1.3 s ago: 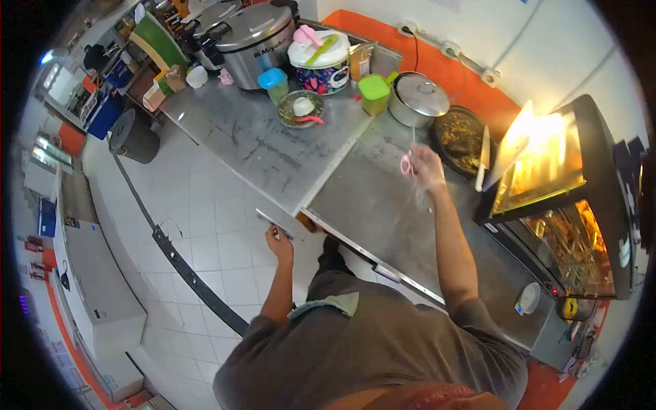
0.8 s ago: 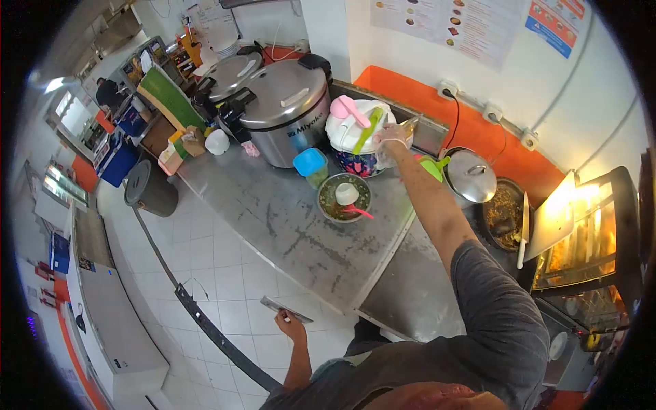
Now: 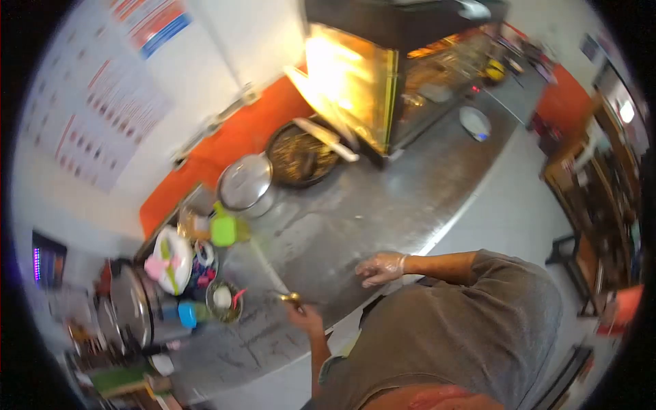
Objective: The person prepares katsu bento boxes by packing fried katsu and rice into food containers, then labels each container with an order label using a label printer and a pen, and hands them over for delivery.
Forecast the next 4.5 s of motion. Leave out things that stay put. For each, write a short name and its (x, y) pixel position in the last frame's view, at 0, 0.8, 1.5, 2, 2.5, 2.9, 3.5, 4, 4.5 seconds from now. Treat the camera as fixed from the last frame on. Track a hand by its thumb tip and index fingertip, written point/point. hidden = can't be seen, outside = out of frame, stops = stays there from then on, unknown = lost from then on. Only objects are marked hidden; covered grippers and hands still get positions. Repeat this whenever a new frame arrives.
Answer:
rectangular steel pan lid: (290, 298) (538, 158) (521, 100) (494, 75) (504, 68) (482, 65) (470, 61) (473, 66) hidden
sliding glass warmer door: (466, 64) (466, 64) (460, 60) (440, 75) stops
left hand: (302, 301)/(298, 297) (512, 122)/(511, 109) (487, 54)/(487, 41) (491, 79)/(482, 78) (471, 75)/(469, 76) (484, 78)/(483, 79) (474, 73)/(474, 73) (482, 79)/(480, 79) (509, 102)/(508, 105)
right hand: (364, 280)/(358, 269) (545, 166)/(540, 167) (533, 104)/(531, 102) (509, 72)/(505, 69) (517, 62)/(512, 63) (496, 65)/(493, 69) (488, 67)/(489, 74) (520, 81)/(518, 84) (477, 53)/(477, 55)

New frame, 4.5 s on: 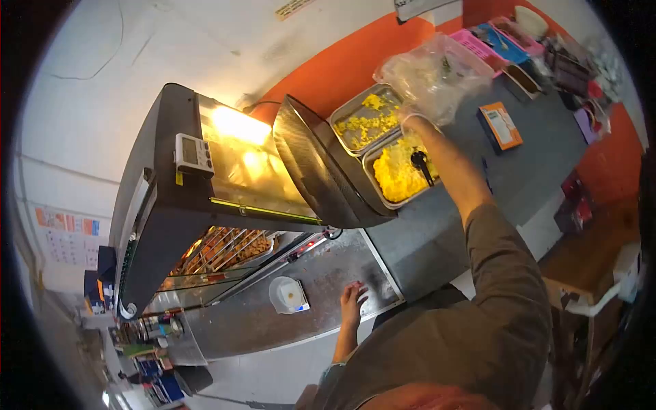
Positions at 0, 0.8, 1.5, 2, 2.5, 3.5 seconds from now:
steel tray with egg scraps: (367, 120) (355, 134) (356, 115) (504, 178) (572, 207) (549, 148)
black mesh food cover: (323, 169) (323, 169) (323, 169) (323, 169) (327, 157) (388, 163)
left hand: (354, 286)/(357, 284) (371, 284)/(371, 281) (377, 264)/(379, 259) (346, 221)/(385, 197) (366, 216)/(361, 207) (440, 208)/(427, 210)
right hand: (398, 116)/(404, 115) (372, 104)/(375, 92) (395, 106)/(395, 104) (524, 220)/(523, 219) (575, 242)/(573, 242) (443, 132)/(431, 147)

